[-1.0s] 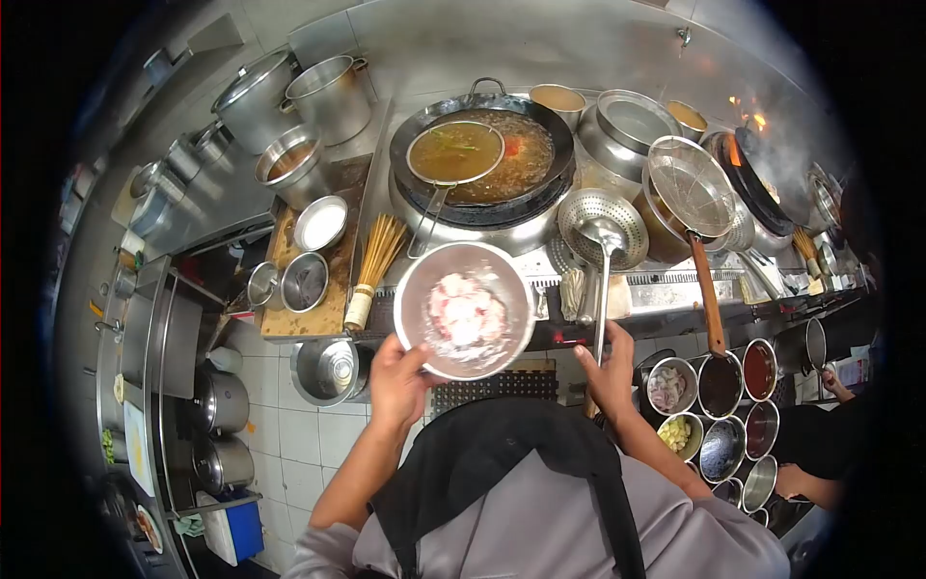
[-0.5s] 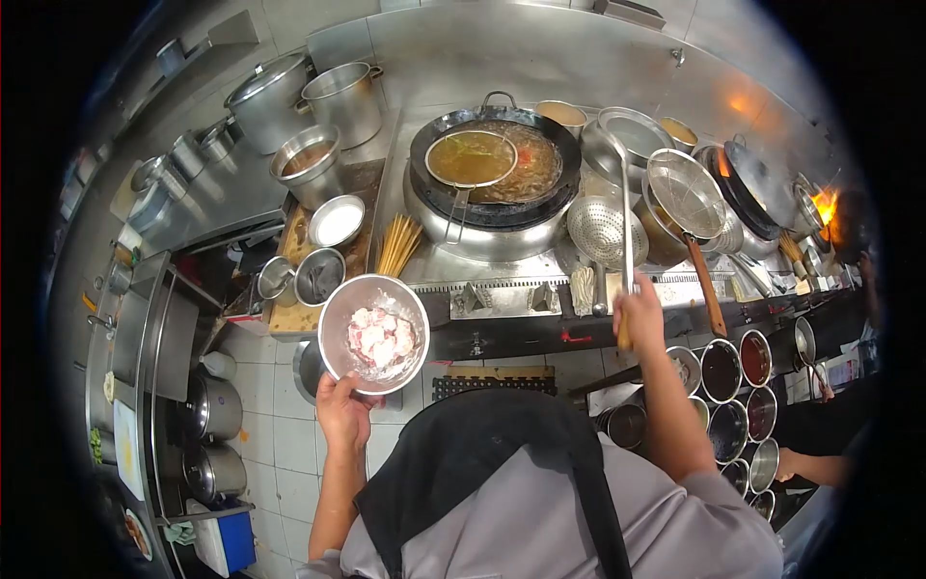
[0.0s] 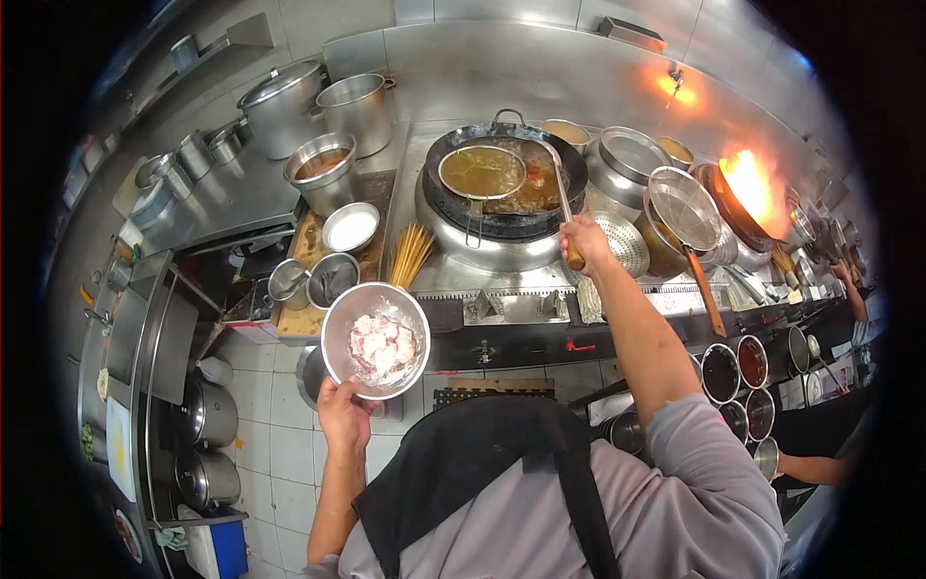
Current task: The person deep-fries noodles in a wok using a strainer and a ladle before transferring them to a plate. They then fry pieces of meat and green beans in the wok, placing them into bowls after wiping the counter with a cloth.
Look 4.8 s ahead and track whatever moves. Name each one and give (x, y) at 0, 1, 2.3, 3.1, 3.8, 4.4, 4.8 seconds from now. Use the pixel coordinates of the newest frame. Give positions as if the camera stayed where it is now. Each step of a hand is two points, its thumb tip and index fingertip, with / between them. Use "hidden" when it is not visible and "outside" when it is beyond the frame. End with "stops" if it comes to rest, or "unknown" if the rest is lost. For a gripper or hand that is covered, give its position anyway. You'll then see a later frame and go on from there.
steel bowl of raw meat: (375, 340) (442, 316) (521, 288) stops
long steel ladle with wooden grip: (560, 188) (615, 301) (616, 309) stops
small mesh strainer with wire handle: (482, 172) (482, 172) (480, 171) (446, 149) (454, 102) (458, 116) (465, 116)
large mesh strainer with wooden handle: (684, 213) (684, 213) (689, 208) (557, 124) (528, 182) (519, 188) (522, 190)
left hand: (353, 377)/(352, 369) (418, 345)/(417, 334) (464, 216)/(470, 212) (441, 223)/(436, 211) (434, 190)/(431, 168) (429, 221)/(426, 199) (437, 226)/(433, 202)
right hand: (562, 224)/(566, 223) (614, 357)/(626, 341) (700, 290)/(693, 287) (646, 290)/(647, 253) (646, 292)/(633, 258) (637, 318)/(639, 279) (631, 398)/(631, 380)

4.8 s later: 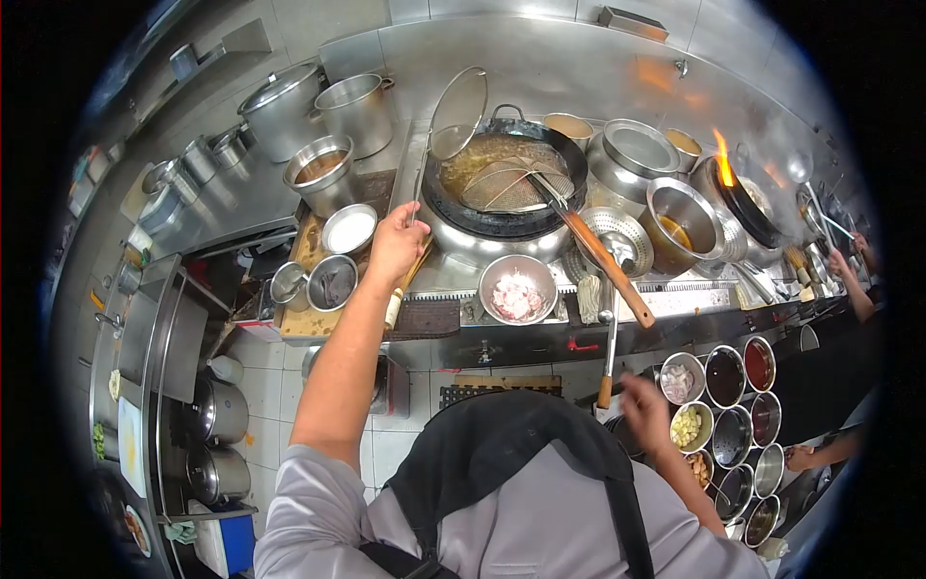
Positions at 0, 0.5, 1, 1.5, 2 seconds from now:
small mesh strainer with wire handle: (457, 114) (470, 145) (452, 94) (474, 113) (718, 185)
left hand: (422, 230)/(420, 205) (433, 237)/(432, 216) (407, 215)/(407, 190) (436, 221)/(431, 195) (683, 252)/(677, 233)
right hand: (625, 404)/(626, 386) (633, 482)/(626, 471) (617, 453)/(621, 434) (604, 464)/(606, 449) (633, 485)/(634, 473)

